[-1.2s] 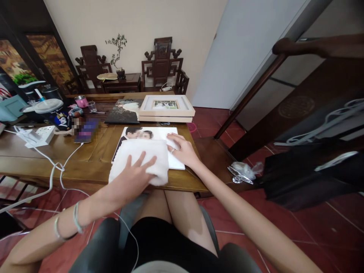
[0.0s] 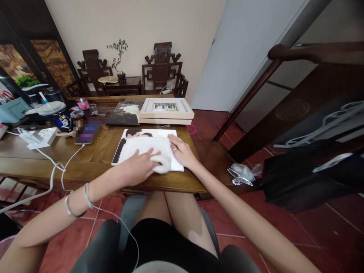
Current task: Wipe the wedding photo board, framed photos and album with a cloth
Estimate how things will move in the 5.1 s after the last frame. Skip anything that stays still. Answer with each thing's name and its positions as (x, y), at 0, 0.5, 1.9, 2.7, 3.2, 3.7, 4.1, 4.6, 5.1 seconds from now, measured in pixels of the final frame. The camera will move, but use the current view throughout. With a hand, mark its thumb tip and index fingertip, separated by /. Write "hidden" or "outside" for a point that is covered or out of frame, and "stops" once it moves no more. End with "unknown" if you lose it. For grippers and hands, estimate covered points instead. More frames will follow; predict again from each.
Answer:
white cloth: (145, 152) (147, 130) (145, 157) (141, 128) (139, 151) (146, 135) (144, 140) (144, 147) (143, 139)
left hand: (151, 168)/(156, 169) (157, 132)/(156, 135) (152, 172)/(157, 173) (150, 133)/(149, 137) (147, 169)/(153, 167) (154, 148)/(158, 149) (151, 153)/(153, 156) (152, 160)/(156, 165) (152, 152)/(155, 154)

